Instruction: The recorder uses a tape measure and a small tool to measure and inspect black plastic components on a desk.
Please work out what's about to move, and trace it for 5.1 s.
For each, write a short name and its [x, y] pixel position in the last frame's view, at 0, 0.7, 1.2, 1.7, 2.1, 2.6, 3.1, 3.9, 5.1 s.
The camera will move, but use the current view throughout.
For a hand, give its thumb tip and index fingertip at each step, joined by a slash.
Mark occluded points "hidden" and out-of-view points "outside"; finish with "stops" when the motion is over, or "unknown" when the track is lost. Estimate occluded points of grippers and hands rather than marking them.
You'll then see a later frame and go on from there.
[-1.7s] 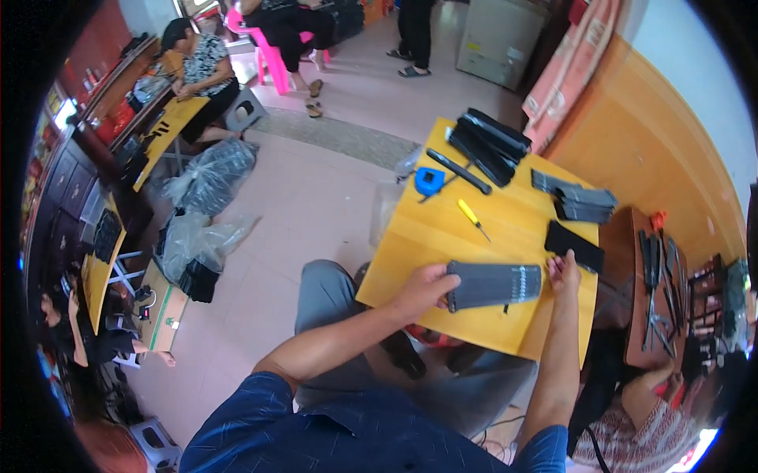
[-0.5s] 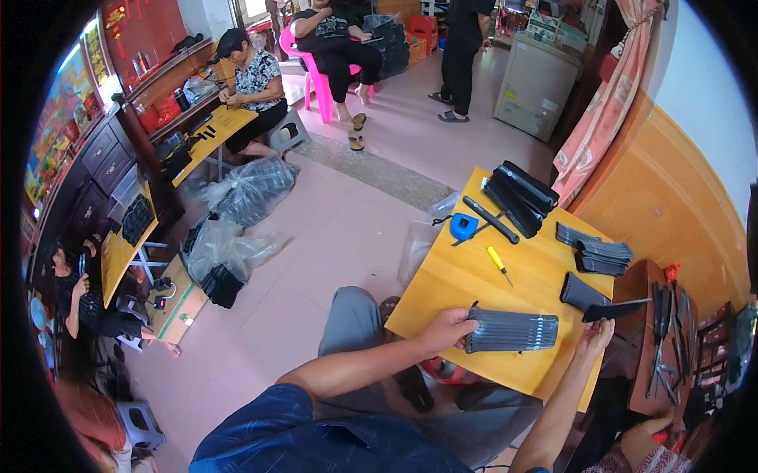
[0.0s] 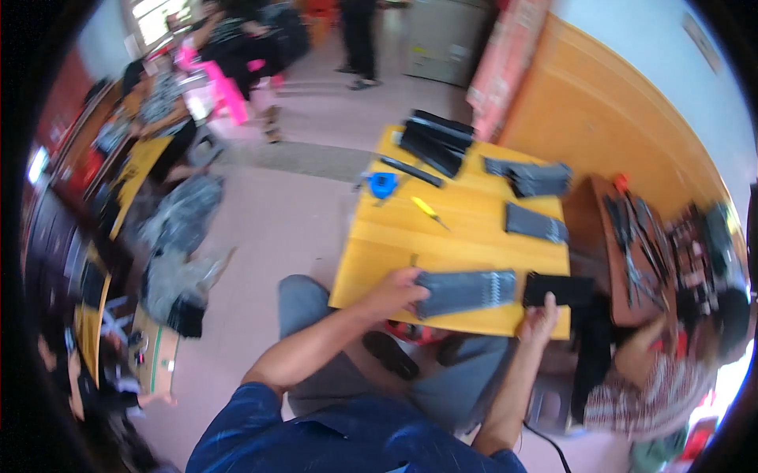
bundle of gray plastic strips: [465, 291] [535, 193] [543, 185] stops
sheet of black-backed gray straps: [559, 291] [548, 300] [546, 301] [542, 299] [544, 300] [553, 284] [544, 256] [543, 218] [532, 227]
sheet of black-backed gray straps: [535, 223] [535, 223] [542, 225] [544, 224] [543, 224] [554, 224] stops
left hand: [429, 291]/[437, 279] [509, 188]/[516, 182] [516, 209]/[529, 205] [510, 217]/[523, 214] [497, 227]/[514, 225] [512, 246]/[519, 235] [500, 251]/[505, 247] [513, 204]/[512, 199] [509, 217]/[502, 209]
right hand: [550, 297]/[554, 293] [540, 303]/[546, 298] [535, 305]/[543, 299] [531, 305]/[541, 297] [533, 306]/[543, 298] [546, 286]/[552, 281] [570, 279]/[562, 274] [577, 231]/[583, 226] [562, 236]/[569, 227]

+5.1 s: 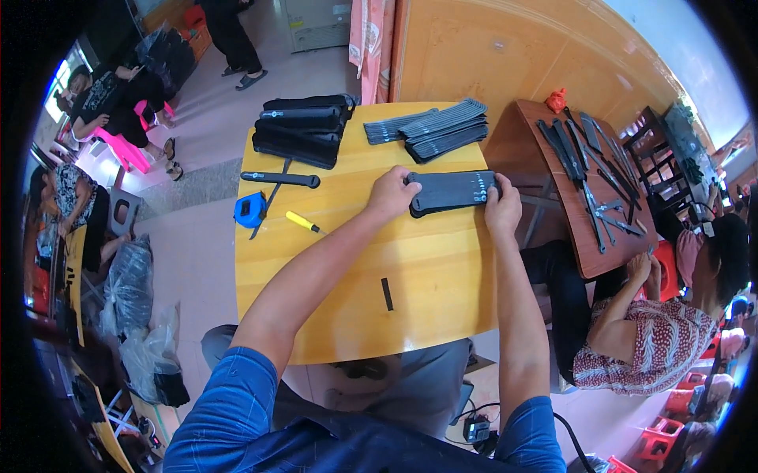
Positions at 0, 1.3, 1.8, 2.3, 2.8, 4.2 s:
yellow-handled screwdriver: [307, 223] [307, 223] [307, 223] [290, 216] [291, 262] hidden
gray strap with white logo: [280, 179] [280, 179] [280, 179] [280, 179] [278, 175] [316, 210]
left hand: [417, 186]/[409, 178] [458, 224]/[444, 177] [461, 221]/[447, 176] [340, 238]/[343, 213] [304, 277]/[306, 268] [287, 203]/[290, 206]
right hand: [492, 189]/[499, 175] [454, 192]/[463, 172] [461, 186]/[472, 169] [412, 163]/[415, 146] [310, 177]/[312, 164] [321, 195]/[328, 196]

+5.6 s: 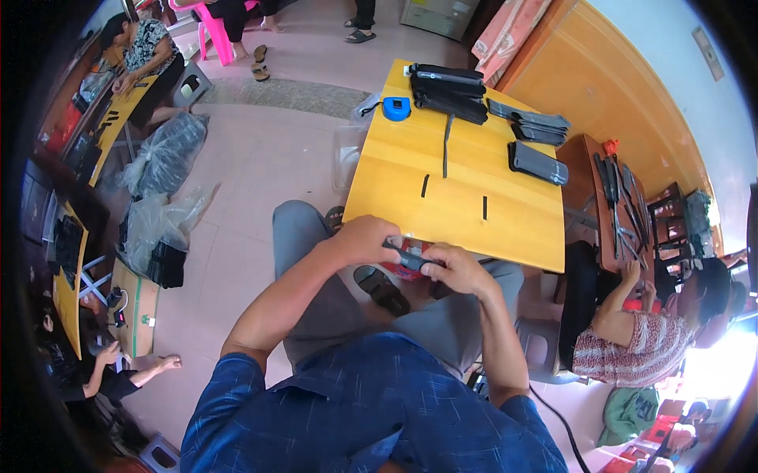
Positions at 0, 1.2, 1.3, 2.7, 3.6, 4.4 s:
yellow-handled screwdriver: hidden [328, 258] [328, 259] [355, 239] hidden hidden
gray strap with white logo: [411, 258] [388, 264] [389, 265] [405, 229] [414, 223] [414, 224]
long thin dark strip: [447, 144] [435, 126] [436, 126] [423, 99] stops
left hand: [393, 260]/[394, 246] [352, 242]/[359, 244] [353, 242]/[360, 244] [384, 214]/[383, 223] [385, 229]/[381, 226] [387, 227]/[384, 224]
right hand: [424, 271]/[422, 263] [451, 148]/[459, 147] [452, 145]/[458, 143] [400, 238]/[399, 227] [405, 220]/[405, 212] [405, 221]/[404, 214]

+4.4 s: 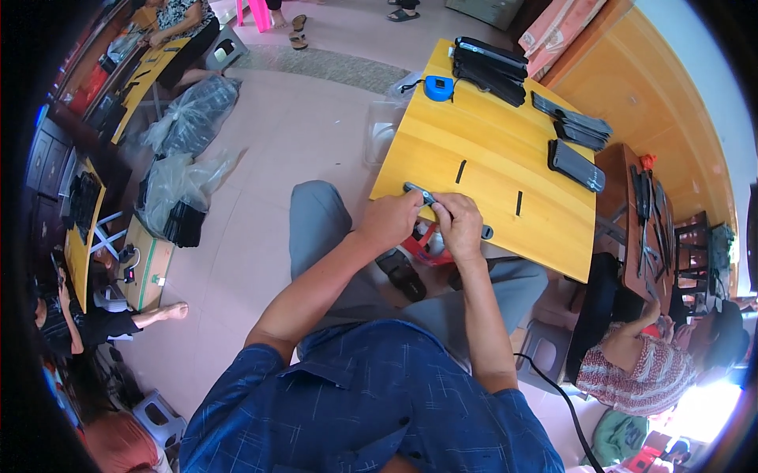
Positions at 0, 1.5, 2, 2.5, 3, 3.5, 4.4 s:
gray strap with white logo: [445, 209] [443, 212] [442, 209] [441, 209] [441, 210] [442, 207] [486, 201]
left hand: [417, 209]/[414, 205] [416, 210]/[404, 184] [409, 206]/[402, 183] [409, 204]/[399, 187] [407, 200]/[398, 185] [401, 188]/[406, 182] [426, 203]/[434, 200]

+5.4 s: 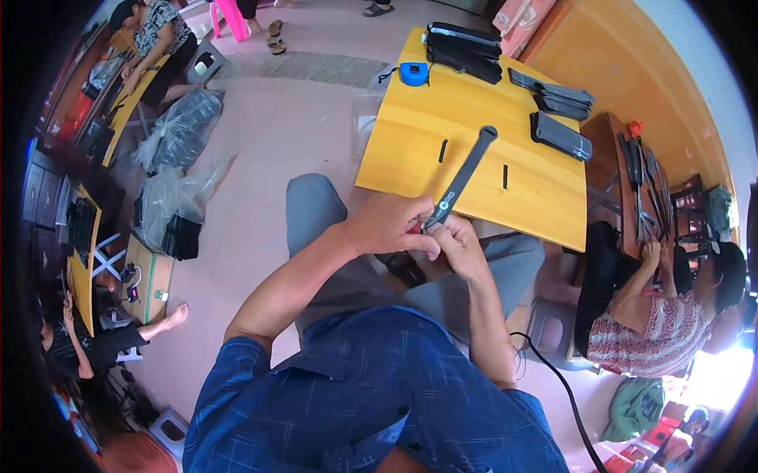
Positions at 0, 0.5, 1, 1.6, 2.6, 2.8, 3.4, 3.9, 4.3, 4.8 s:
yellow-handled screwdriver: hidden hidden [267, 184] [443, 125] hidden hidden hidden hidden hidden [381, 185]
gray strap with white logo: [462, 177] [448, 189] [475, 267] [541, 236] [493, 233] [472, 213] [449, 204] [443, 209] [437, 181] [465, 182]
black strap with end loop: hidden hidden [297, 140] [495, 97] [465, 100] stops
left hand: [436, 245]/[427, 218] [436, 254]/[428, 255] [234, 122]/[239, 151] [474, 84]/[455, 96] [442, 192]/[440, 175] [439, 223]/[445, 206] [417, 198]/[415, 193] [411, 204]/[410, 199] [413, 166]/[412, 171] [362, 137]/[387, 156]
right hand: [434, 225]/[429, 237] [444, 235]/[424, 257] [490, 300]/[496, 316] [516, 259]/[506, 250] [461, 227]/[461, 222] [445, 210]/[436, 206] [469, 155]/[473, 140] [441, 124]/[447, 106] [442, 190]/[435, 173] [454, 181]/[453, 165]

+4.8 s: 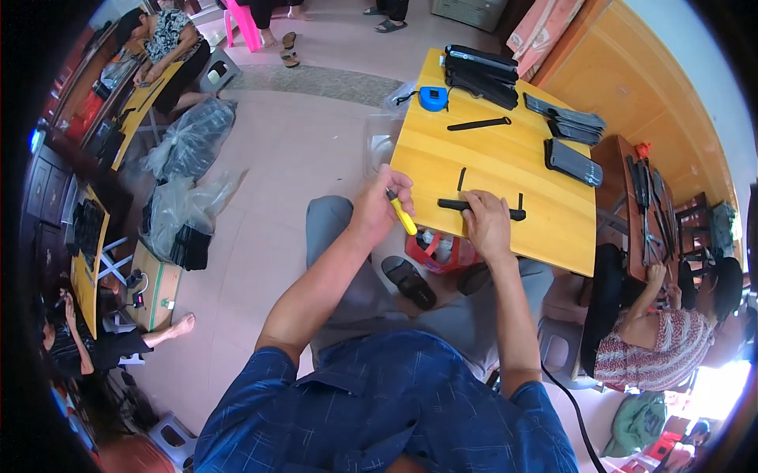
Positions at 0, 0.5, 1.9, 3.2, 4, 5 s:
yellow-handled screwdriver: [400, 213] [445, 240] [295, 252] [333, 260] [289, 232] [300, 248]
left hand: [382, 164]/[406, 184] [438, 205]/[454, 219] [291, 254]/[291, 252] [328, 255]/[328, 256] [261, 225]/[270, 226] [289, 214]/[298, 225]
right hand: [470, 209]/[469, 193] [448, 255]/[449, 249] [381, 271]/[375, 273] [350, 277]/[344, 281] [386, 313]/[381, 307] [454, 260]/[471, 244]

